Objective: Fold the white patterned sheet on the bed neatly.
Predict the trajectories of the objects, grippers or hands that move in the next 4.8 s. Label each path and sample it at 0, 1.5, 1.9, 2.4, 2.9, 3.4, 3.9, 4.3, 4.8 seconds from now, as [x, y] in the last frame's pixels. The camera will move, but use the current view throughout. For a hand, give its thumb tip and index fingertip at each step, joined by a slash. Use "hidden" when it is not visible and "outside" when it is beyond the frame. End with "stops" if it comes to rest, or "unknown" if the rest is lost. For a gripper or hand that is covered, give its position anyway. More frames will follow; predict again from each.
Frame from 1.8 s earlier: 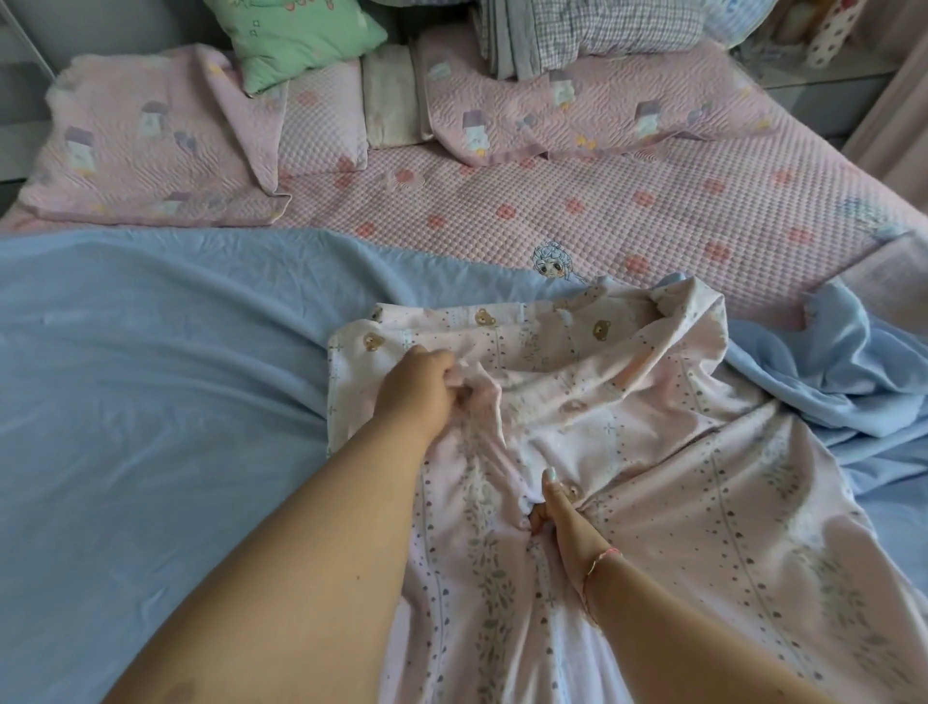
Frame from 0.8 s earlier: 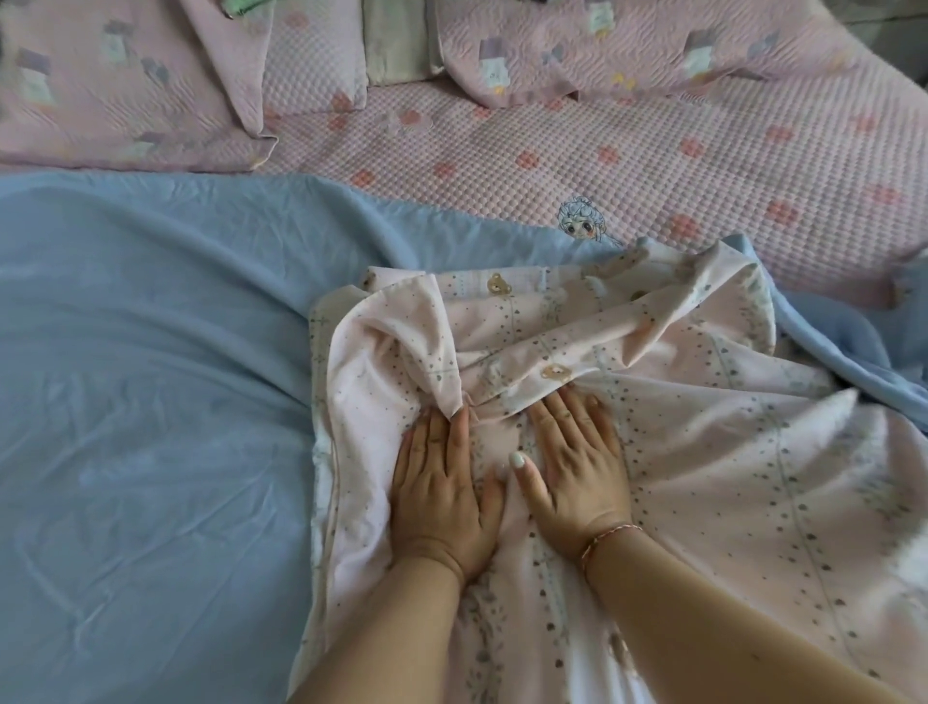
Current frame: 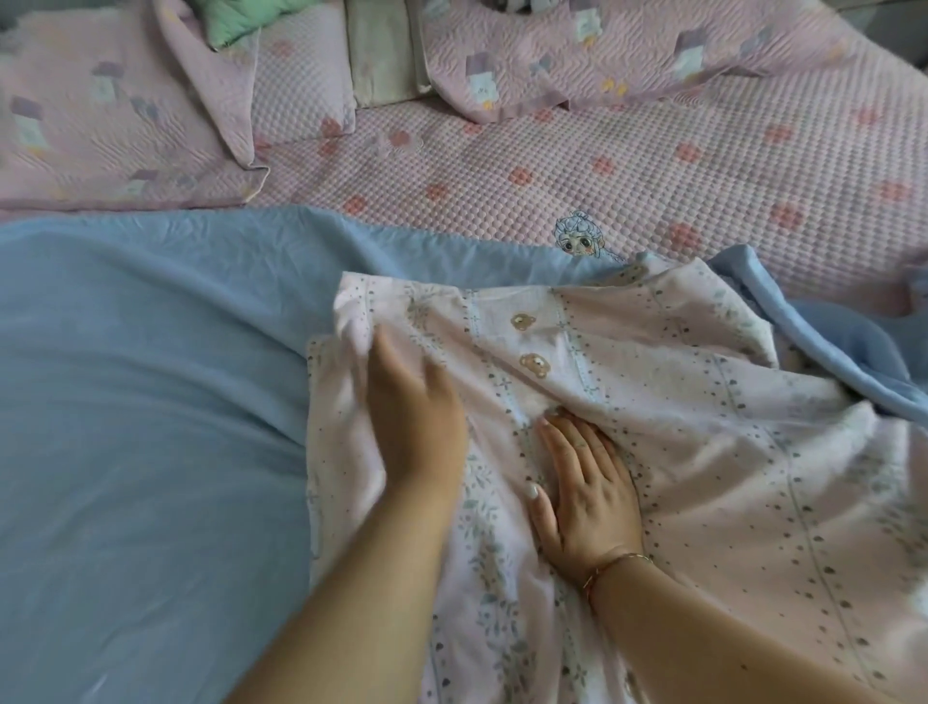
white patterned sheet: [602, 515] [618, 495] [604, 515] [599, 559] [642, 653] outside outside outside hidden
left hand: [421, 353]/[371, 319] [478, 466]/[449, 422] [480, 460]/[451, 413] [489, 623]/[449, 550] [487, 619]/[444, 538] outside/[367, 676] outside outside unknown
right hand: [532, 464]/[549, 423] [508, 442]/[507, 379] [553, 487]/[569, 435] [546, 489]/[560, 433] [544, 547]/[549, 472] outside/[852, 653] outside outside unknown

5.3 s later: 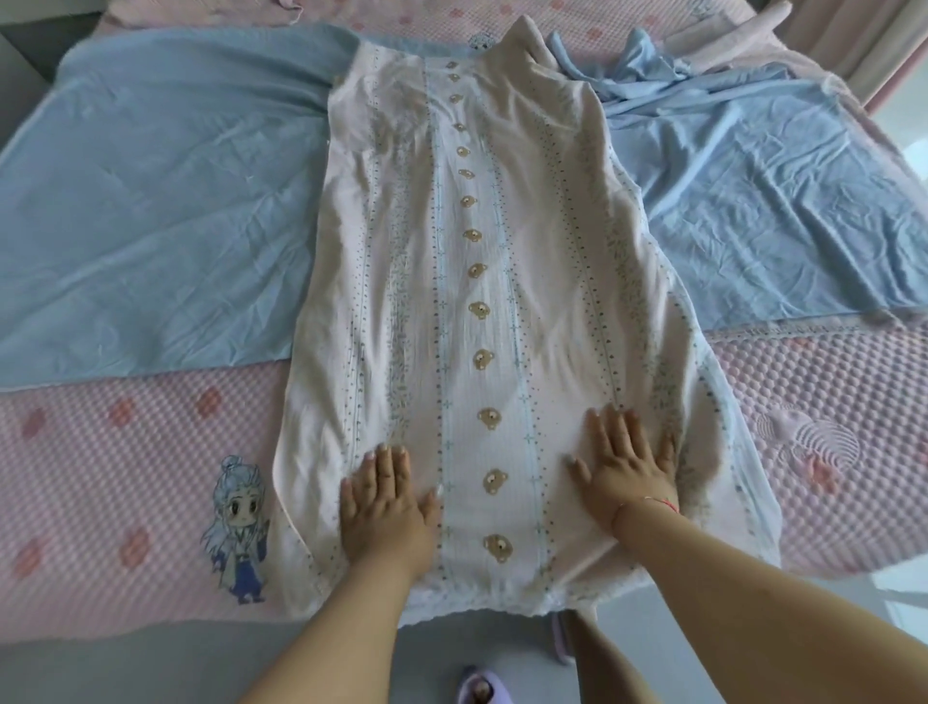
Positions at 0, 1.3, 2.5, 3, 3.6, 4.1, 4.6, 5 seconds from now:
white patterned sheet: [493, 312] [481, 309] [492, 291] [474, 221] [469, 168] stops
left hand: [432, 479]/[392, 442] [351, 516]/[441, 490] [404, 482]/[433, 483] [359, 354]/[307, 357] [365, 178]/[315, 185] [398, 221]/[367, 194] [381, 268]/[366, 251] [365, 278]/[356, 263]
right hand: [568, 449]/[597, 403] [718, 516]/[608, 495] [620, 483]/[614, 489] [671, 338]/[682, 348] [615, 140]/[623, 156] [569, 210]/[574, 188] [565, 242]/[564, 228] [469, 261]/[464, 253]

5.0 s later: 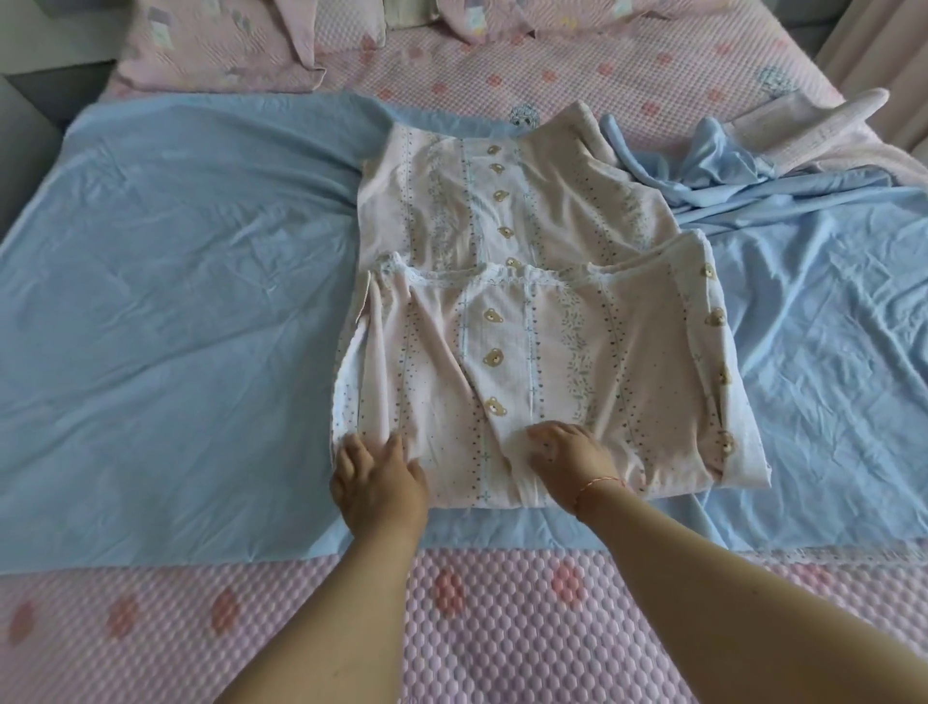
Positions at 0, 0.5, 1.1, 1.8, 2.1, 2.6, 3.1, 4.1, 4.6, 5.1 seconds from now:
white patterned sheet: [529, 327] [533, 323] [518, 327] [517, 327] [513, 326] [506, 331] [508, 335] [546, 335] [538, 330] [534, 326]
left hand: [408, 457]/[396, 428] [354, 487]/[372, 447] [315, 463]/[324, 437] [318, 470]/[332, 466] [320, 444]/[333, 461] [452, 439]/[448, 415] [700, 447]/[685, 431] [672, 445]/[664, 453] [619, 459]/[608, 468] [541, 475]/[533, 453]
right hand: [534, 445]/[524, 421] [459, 481]/[442, 469] [460, 461]/[443, 453] [451, 457]/[444, 433] [476, 447]/[464, 423] [597, 426]/[602, 418] [707, 454]/[724, 465] [817, 484]/[818, 469] [778, 448]/[819, 458] [798, 445]/[808, 460]

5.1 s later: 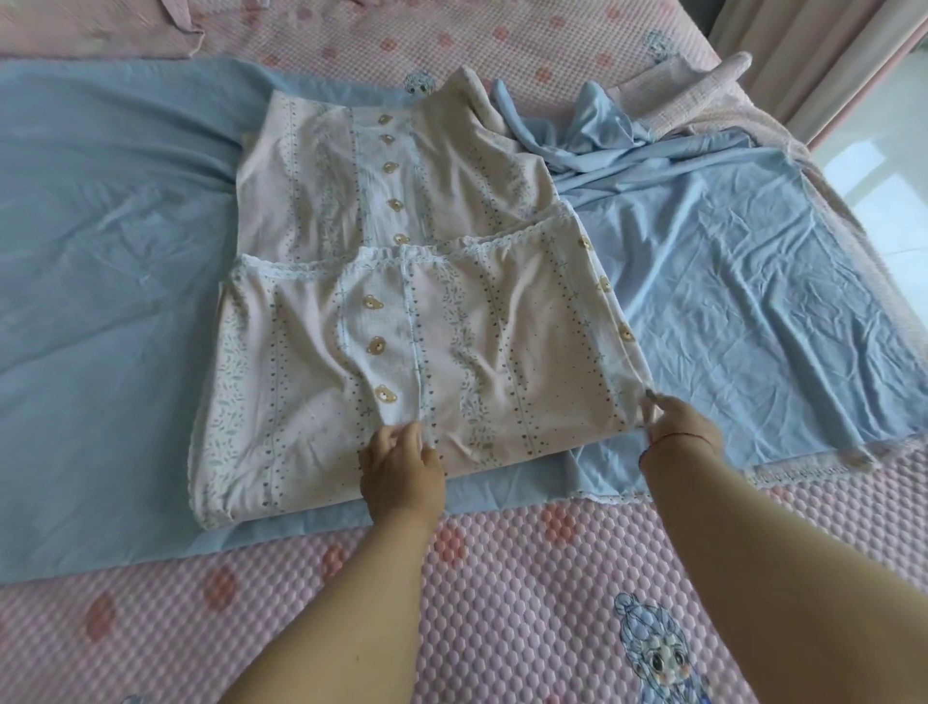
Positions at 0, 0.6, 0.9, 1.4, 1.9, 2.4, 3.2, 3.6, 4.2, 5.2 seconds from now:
white patterned sheet: [409, 298] [410, 294] [409, 297] [393, 296] [337, 303] [386, 637] outside outside outside [460, 512]
left hand: [422, 444]/[418, 424] [327, 448]/[283, 454] [295, 432]/[310, 468] [294, 423]/[300, 437] [111, 402]/[115, 397] outside outside unknown
right hand: [656, 393]/[665, 406] [559, 390]/[568, 416] [543, 393]/[542, 412] [551, 363]/[560, 381] [573, 310]/[593, 309] [691, 672]/[695, 615] outside outside [705, 581]/[674, 584] [565, 295]/[549, 327]

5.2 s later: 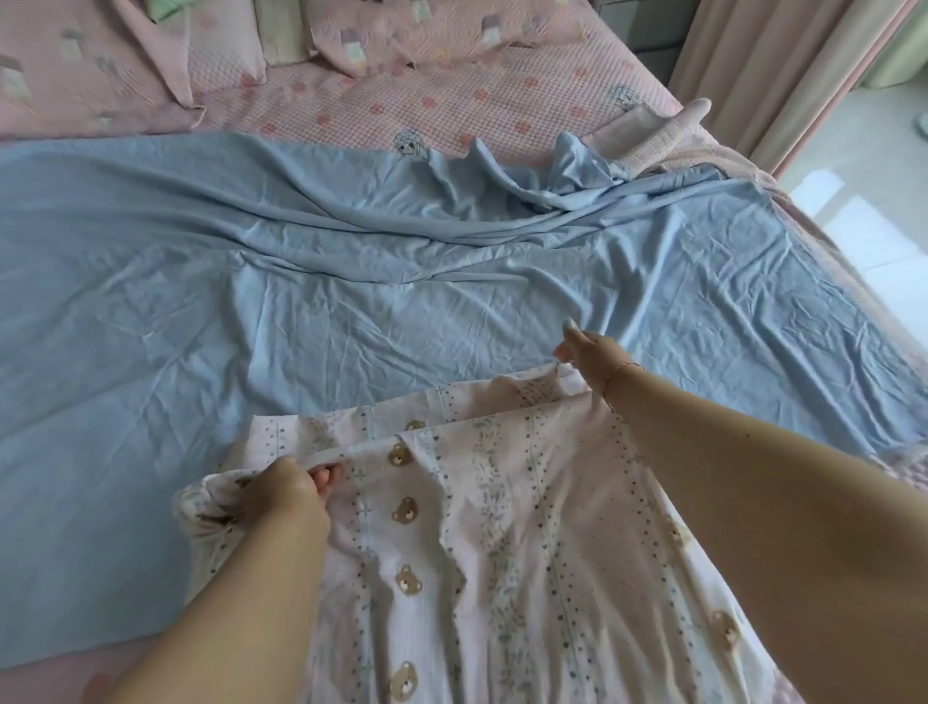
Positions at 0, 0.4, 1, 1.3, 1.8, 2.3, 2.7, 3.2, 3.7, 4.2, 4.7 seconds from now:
white patterned sheet: [478, 552] [472, 530] [472, 526] [475, 535] [478, 524] [467, 534] [455, 527] [456, 522] [457, 527] [462, 523] [466, 521]
left hand: [296, 468]/[308, 459] [309, 462]/[324, 449] [304, 415]/[269, 438] [288, 424]/[289, 409] [255, 423]/[269, 423] [325, 441]/[316, 439] [308, 431]/[304, 400] [302, 447]/[281, 419] [235, 461]/[217, 449] [257, 422]/[267, 418] [268, 402]/[258, 399]
right hand: [565, 325]/[552, 357] [526, 339]/[543, 370] [528, 335]/[554, 379] [524, 334]/[555, 380] [542, 338]/[578, 370] [526, 384]/[556, 392] [483, 342]/[505, 337] [487, 397]/[493, 363] [576, 375]/[611, 344] [454, 367]/[459, 374] [462, 366]/[468, 364]

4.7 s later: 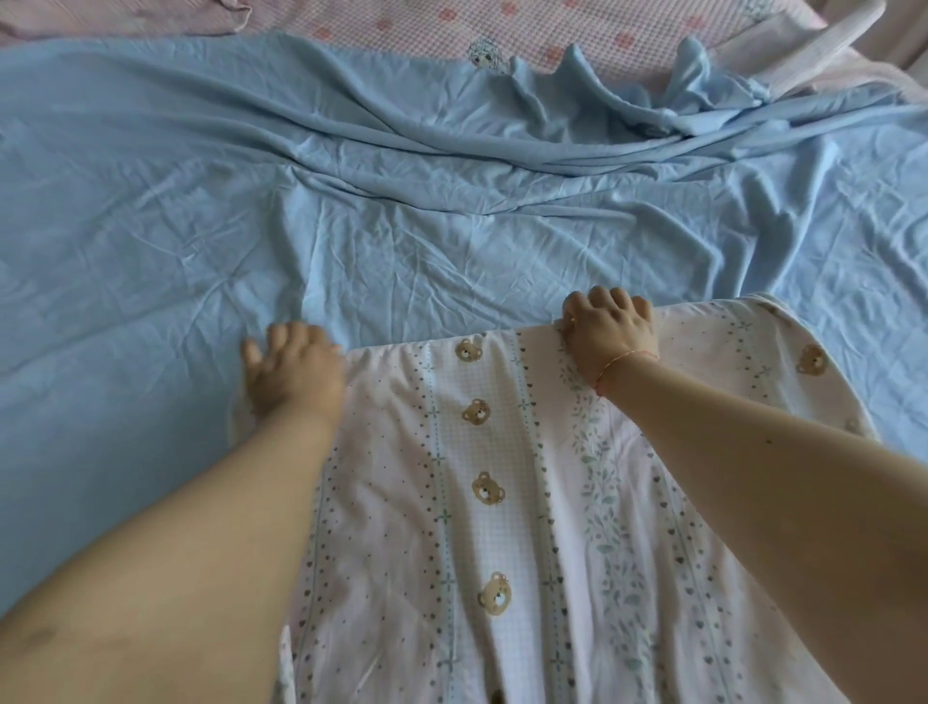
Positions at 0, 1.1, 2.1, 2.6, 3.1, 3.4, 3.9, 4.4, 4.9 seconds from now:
white patterned sheet: [558, 501] [572, 541] [579, 547] [564, 542] [565, 546] [555, 520] [552, 506] [563, 532] [603, 567]
left hand: [325, 339]/[311, 336] [400, 674]/[358, 576] outside [510, 666]/[496, 581] [536, 539]/[513, 459] [480, 434]/[437, 390] [546, 402]/[494, 320] [561, 424]/[523, 404] [452, 287]/[461, 292]
right hand: [562, 313]/[565, 312] [560, 612]/[579, 520] [438, 697]/[452, 602] [562, 644]/[568, 559] [597, 603]/[615, 515] [661, 575]/[678, 523] [588, 577]/[584, 558] [609, 639]/[590, 686] outside

